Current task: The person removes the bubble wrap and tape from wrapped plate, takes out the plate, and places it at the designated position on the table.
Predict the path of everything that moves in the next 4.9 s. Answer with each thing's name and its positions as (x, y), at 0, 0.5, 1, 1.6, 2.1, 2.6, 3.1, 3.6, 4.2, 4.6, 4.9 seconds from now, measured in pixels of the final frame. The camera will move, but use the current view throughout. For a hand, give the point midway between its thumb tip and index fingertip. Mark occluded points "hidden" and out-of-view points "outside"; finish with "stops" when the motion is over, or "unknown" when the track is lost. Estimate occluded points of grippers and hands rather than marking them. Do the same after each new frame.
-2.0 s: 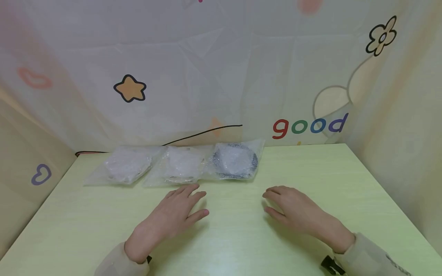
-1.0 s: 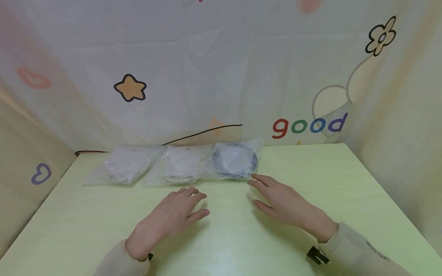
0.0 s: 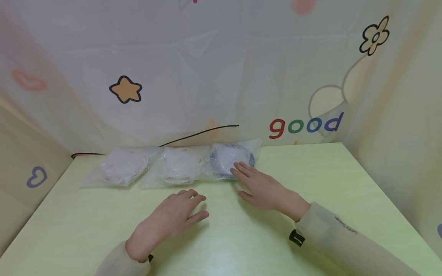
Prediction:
blue patterned plate: (232, 161) (232, 161) (232, 162) (233, 166) (234, 169) (234, 170) (234, 172) (235, 175) (235, 179) (235, 181) (234, 184)
bubble wrap sheet: (231, 161) (231, 161) (231, 162) (231, 167) (232, 169) (232, 171) (232, 173) (232, 178) (232, 182) (232, 185) (231, 187)
left hand: (209, 202) (209, 203) (210, 202) (210, 201) (210, 202) (211, 197) (213, 193) (210, 187) stops
right hand: (236, 179) (235, 180) (236, 179) (239, 177) (241, 181) (241, 183) (242, 185) (243, 190) (242, 196) (242, 199) (242, 201)

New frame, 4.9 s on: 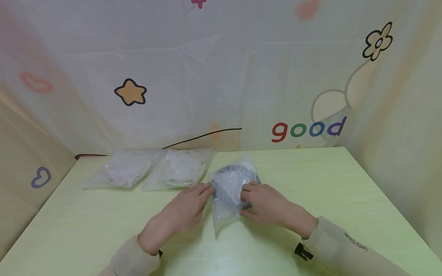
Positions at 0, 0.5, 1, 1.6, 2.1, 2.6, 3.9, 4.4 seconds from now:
blue patterned plate: (236, 186) (234, 190) (233, 194) (230, 199) stops
bubble wrap sheet: (233, 190) (232, 195) (231, 201) (230, 206) stops
left hand: (214, 192) (216, 192) (219, 194) (222, 197) (224, 203) (224, 205) stops
right hand: (244, 204) (245, 208) (246, 211) (245, 215) (245, 214) (247, 210) stops

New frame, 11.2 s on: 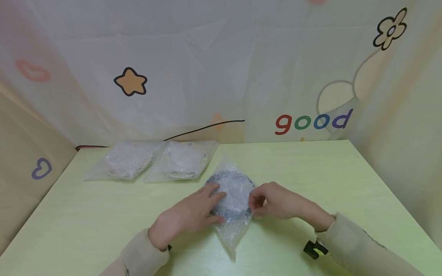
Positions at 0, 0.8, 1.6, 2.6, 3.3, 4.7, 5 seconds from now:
bubble wrap sheet: (231, 202) (232, 201) (231, 199) (228, 196) (227, 196) (225, 197) (223, 197)
clear tape strip: (253, 212) (263, 208) hidden hidden hidden hidden hidden
left hand: (226, 201) (224, 194) (221, 185) (215, 172) (212, 169) (230, 178) (224, 178)
right hand: (254, 208) (257, 199) (253, 196) (251, 201) (248, 191) unknown

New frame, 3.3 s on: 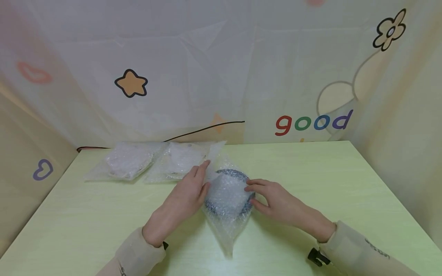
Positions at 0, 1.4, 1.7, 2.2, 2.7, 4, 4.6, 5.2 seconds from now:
bubble wrap sheet: (227, 197) (225, 198) (223, 198) (220, 198) (217, 198) (213, 200) (210, 202) (208, 202)
left hand: (212, 170) (229, 179) (224, 179) (215, 177) (207, 180) (203, 185) (197, 197) (190, 202)

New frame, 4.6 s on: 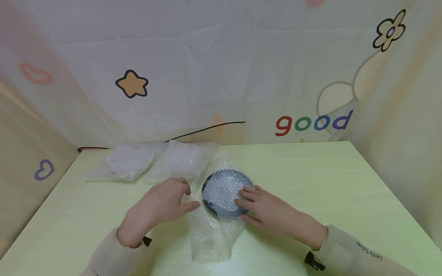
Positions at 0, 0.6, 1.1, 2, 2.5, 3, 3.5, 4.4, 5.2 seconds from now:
left hand: (197, 197) (191, 202) (188, 207) (194, 211) (196, 207) stops
right hand: (241, 205) (241, 204) (241, 204) (240, 206) (240, 203) (237, 203) (232, 203) (227, 205) (229, 201)

